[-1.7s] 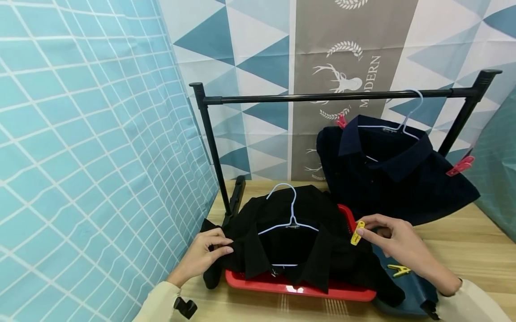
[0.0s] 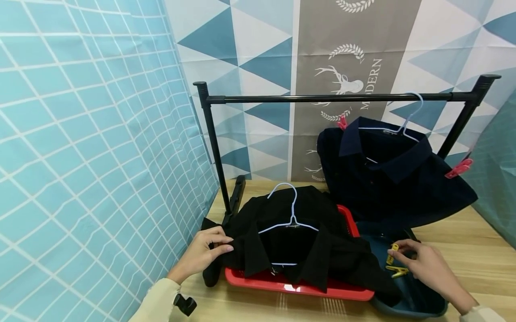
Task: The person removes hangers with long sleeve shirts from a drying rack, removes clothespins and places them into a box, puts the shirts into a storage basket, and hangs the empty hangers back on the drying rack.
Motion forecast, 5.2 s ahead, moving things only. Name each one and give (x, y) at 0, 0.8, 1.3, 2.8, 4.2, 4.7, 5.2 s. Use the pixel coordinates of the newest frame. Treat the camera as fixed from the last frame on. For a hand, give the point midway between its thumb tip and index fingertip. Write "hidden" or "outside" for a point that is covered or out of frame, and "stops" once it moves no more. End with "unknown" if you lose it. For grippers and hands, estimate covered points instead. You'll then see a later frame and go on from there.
yellow clothespin: (392, 254) (398, 259) (399, 261) (386, 264) hidden hidden hidden
black long sleeve shirt: (290, 240) (290, 240) (291, 240) (290, 240) (295, 238) (297, 231) (295, 231)
light blue wire hanger: (293, 225) (293, 225) (293, 225) (293, 225) (283, 224) (272, 222) (267, 222)
left hand: (228, 248) (228, 248) (228, 247) (229, 248) (240, 239) (253, 228) (247, 224)
right hand: (391, 249) (395, 258) (396, 261) (390, 264) (360, 253) (349, 247) (345, 245)

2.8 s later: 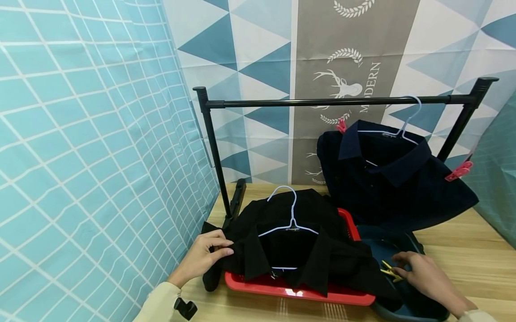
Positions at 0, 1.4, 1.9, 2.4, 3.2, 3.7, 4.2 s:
black long sleeve shirt: (290, 243) (295, 241) (297, 234) (294, 234) (293, 239) stops
light blue wire hanger: (293, 229) (283, 228) (272, 225) (266, 225) (258, 225) stops
left hand: (229, 251) (240, 242) (253, 231) (247, 227) (239, 223) stops
right hand: (391, 268) (360, 256) (349, 250) (345, 249) (336, 249) (342, 245) (344, 239)

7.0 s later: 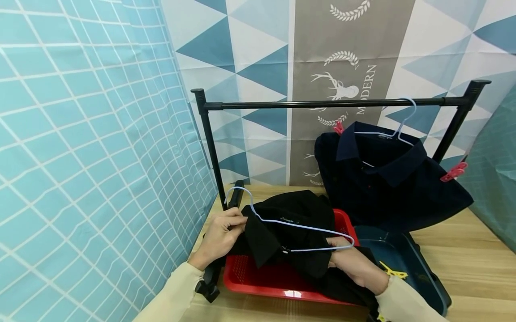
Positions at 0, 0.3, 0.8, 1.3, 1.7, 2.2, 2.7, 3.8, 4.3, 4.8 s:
light blue wire hanger: (263, 223) (263, 223) (264, 224) (266, 226) (267, 227) (269, 227) (285, 223) (319, 215) (330, 215) (337, 211)
left hand: (244, 224) (244, 225) (245, 225) (247, 228) (249, 228) (248, 230) (245, 232) (240, 232) (236, 234) (236, 240)

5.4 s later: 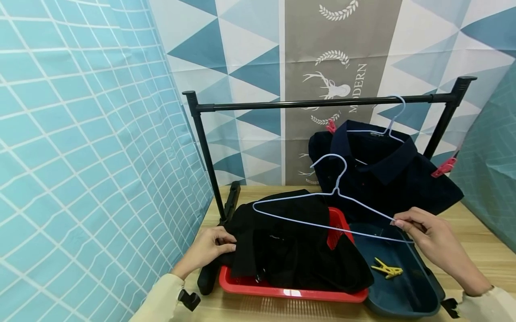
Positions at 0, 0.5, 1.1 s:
light blue wire hanger: (335, 199) (340, 192) (346, 188)
left hand: (231, 247) (222, 252) (222, 256)
right hand: (394, 224) (398, 221) (404, 220)

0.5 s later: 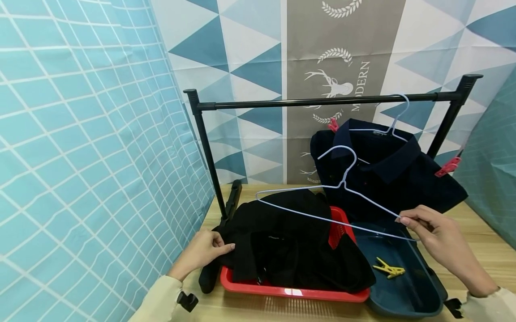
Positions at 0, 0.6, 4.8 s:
light blue wire hanger: (342, 191) (348, 187) (421, 137)
right hand: (401, 221) (407, 220) (493, 168)

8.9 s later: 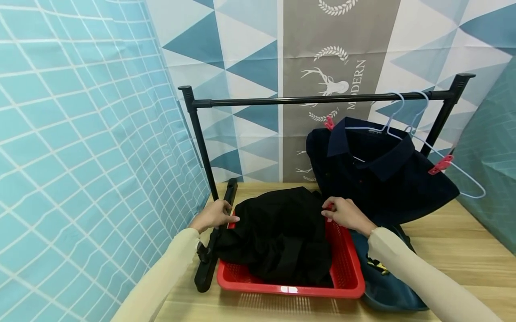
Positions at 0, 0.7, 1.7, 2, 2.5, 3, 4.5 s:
black long sleeve shirt: (280, 236) (280, 237) (286, 238) (287, 238) (287, 239) (286, 239) (288, 255)
left hand: (230, 216) (237, 210) (241, 252) (244, 267) (243, 212) (240, 208) (234, 271)
right hand: (321, 212) (319, 207) (327, 250) (329, 274) (325, 216) (325, 206) (340, 281)

